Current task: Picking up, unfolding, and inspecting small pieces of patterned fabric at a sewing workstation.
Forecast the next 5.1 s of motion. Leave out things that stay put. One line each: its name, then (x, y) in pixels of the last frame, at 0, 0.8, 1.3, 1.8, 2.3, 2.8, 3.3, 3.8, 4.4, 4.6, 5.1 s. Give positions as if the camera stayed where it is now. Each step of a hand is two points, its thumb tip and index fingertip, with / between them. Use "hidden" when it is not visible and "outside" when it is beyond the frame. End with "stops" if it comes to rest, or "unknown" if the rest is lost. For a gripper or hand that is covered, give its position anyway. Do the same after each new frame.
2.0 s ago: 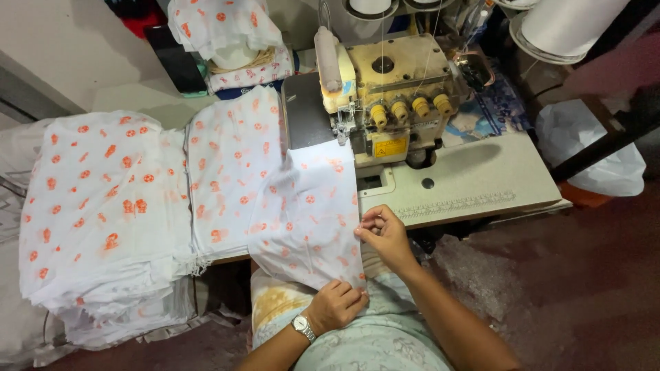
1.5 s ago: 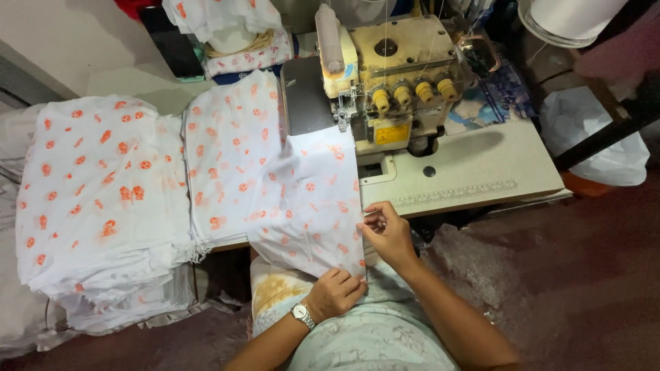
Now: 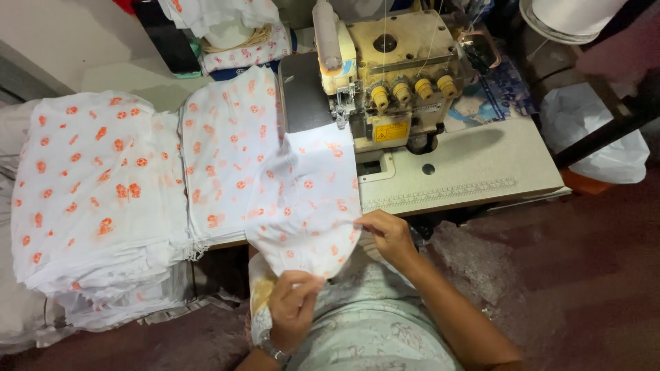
white fabric piece with orange print: (309, 206) (320, 181) (326, 178) (324, 177) (325, 176) (326, 176) (325, 165) (326, 155) (326, 143) (325, 139) (322, 132)
left hand: (319, 284)/(320, 281) (310, 156)/(307, 159) (316, 150)/(315, 147) (315, 147)/(315, 144) (317, 144)/(317, 141) (316, 144)/(316, 141) (314, 134)/(313, 130) (315, 121)/(308, 126) (311, 131)/(310, 120) (308, 131)/(308, 117) (310, 130)/(306, 108)
right hand: (372, 224)/(356, 223) (356, 224)/(354, 224) (357, 226)/(358, 224) (357, 225)/(356, 221) (356, 227)/(354, 221) (357, 228)/(355, 222) (357, 213)/(355, 210) (350, 199)/(350, 196) (350, 184)/(350, 182) (350, 180)/(349, 177) (349, 166)/(349, 163)

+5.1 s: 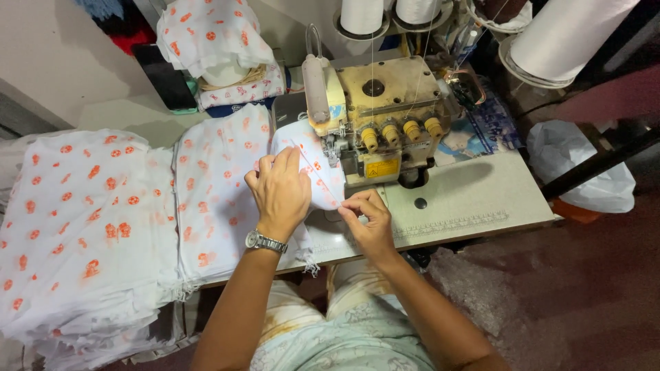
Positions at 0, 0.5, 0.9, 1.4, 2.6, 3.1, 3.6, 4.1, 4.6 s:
white fabric piece with orange print: (313, 175) (311, 170) (309, 165) (305, 161) (293, 158) (286, 165) (274, 195) (337, 215) (344, 216)
left hand: (302, 174)/(297, 151) (302, 165)/(296, 146) (299, 157)/(292, 141) (294, 151)/(284, 134) (283, 140)/(272, 126) (270, 140)/(268, 140) (245, 187)/(254, 169) (329, 232)/(331, 211) (320, 216)/(317, 207)
right hand: (340, 209)/(341, 206) (340, 193)/(340, 190) (340, 184)/(338, 180) (341, 181)/(338, 168) (383, 264)/(374, 257) (384, 261)/(366, 256) (376, 280)/(353, 273) (350, 193)/(348, 187) (354, 185)/(351, 176)

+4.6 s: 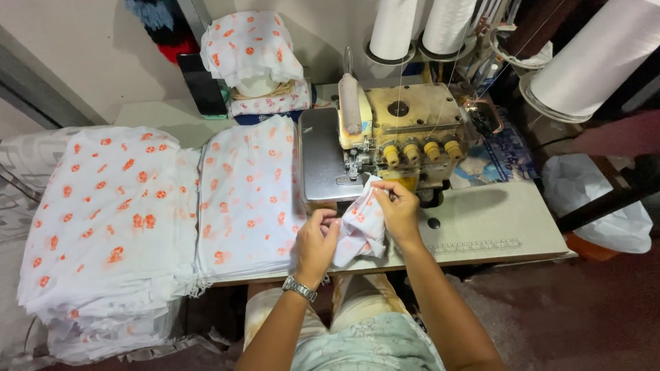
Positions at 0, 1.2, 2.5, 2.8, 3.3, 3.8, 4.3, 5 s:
white fabric piece with orange print: (361, 225) (313, 281) (320, 236) (319, 238) (315, 240) (316, 233) (315, 254) (297, 297)
left hand: (338, 223)/(335, 214) (255, 282)/(265, 257) (338, 182)/(343, 187) (335, 182)/(338, 185) (273, 174)/(269, 173) (261, 204)/(251, 200) (212, 241)/(206, 234) (188, 284)/(192, 284)
right hand: (372, 196)/(371, 188) (356, 273)/(347, 264) (345, 193)/(357, 185) (342, 197)/(346, 194) (346, 195)/(348, 190) (367, 198)/(374, 193) (396, 213)/(409, 209) (411, 241)/(407, 242)

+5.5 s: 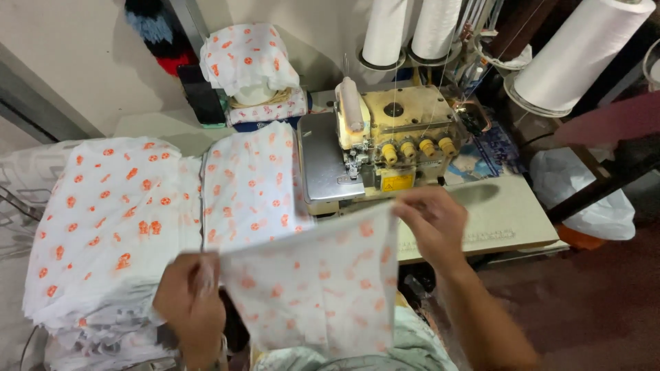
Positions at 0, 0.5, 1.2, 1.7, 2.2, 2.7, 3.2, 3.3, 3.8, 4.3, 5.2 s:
white fabric piece with orange print: (315, 283) (311, 230) (323, 232) (320, 231) (321, 228) (328, 230) (329, 231) (330, 231) (341, 235) (346, 227) (326, 230)
left hand: (204, 261)/(213, 261) (277, 182)/(262, 165) (352, 190)/(348, 185) (348, 175)/(347, 172) (344, 169)/(343, 166) (344, 166)/(343, 164) (351, 173)/(350, 172) (352, 175)/(350, 175) (352, 189)/(352, 186) (351, 190)/(349, 173) (271, 226)/(269, 230)
right hand: (396, 203)/(398, 200) (352, 182)/(358, 176) (354, 183)/(362, 178) (351, 218)/(365, 211) (353, 218)/(368, 209) (356, 223)/(371, 212) (364, 235)/(371, 227) (362, 238)/(368, 231) (364, 241)/(370, 236) (372, 230)/(378, 226) (365, 268)/(356, 265)

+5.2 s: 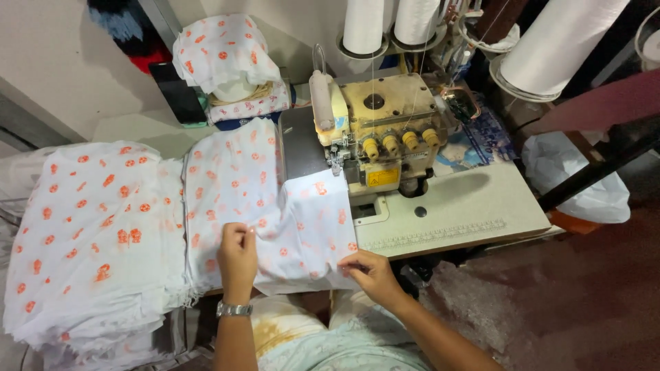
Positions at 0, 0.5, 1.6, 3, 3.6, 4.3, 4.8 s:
white fabric piece with orange print: (307, 232) (300, 238) (306, 238) (304, 233) (306, 254) stops
left hand: (250, 231)/(247, 235) (236, 237)/(229, 216) (280, 266)/(283, 260) (267, 251)/(267, 252) (358, 328)/(356, 330) (362, 330)/(357, 335) (364, 332)/(355, 337)
right hand: (349, 269)/(339, 266) (340, 280)/(328, 278) (306, 275)/(310, 266) (299, 267)/(307, 250) (338, 217)/(349, 214) (340, 229)/(344, 233) (340, 206)/(342, 220)

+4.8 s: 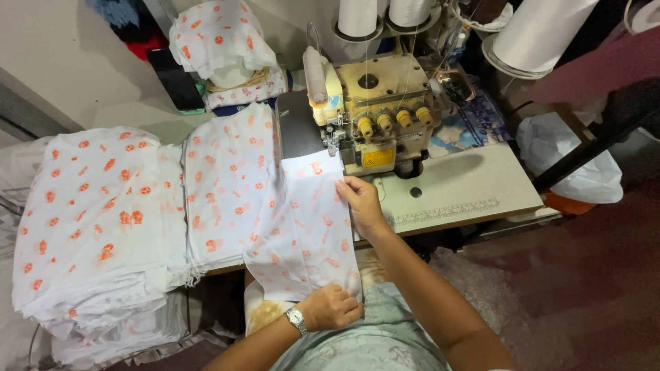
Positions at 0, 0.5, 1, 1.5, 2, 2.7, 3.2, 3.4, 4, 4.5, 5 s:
white fabric piece with orange print: (307, 229) (307, 229) (306, 229) (307, 230) (307, 234) (314, 206) (319, 200) stops
left hand: (361, 304)/(353, 309) (357, 307)/(353, 311) (354, 311)/(353, 314) (355, 313)/(349, 316) (333, 318)/(333, 319) (297, 192)/(298, 191) (307, 175)/(305, 177) (309, 174)/(306, 174) (309, 172)/(308, 170) stops
right hand: (337, 183)/(339, 196) (337, 191)/(339, 202) (348, 236)/(348, 234) (351, 243)/(353, 242) (362, 245)/(352, 245) (347, 243)/(348, 242) stops

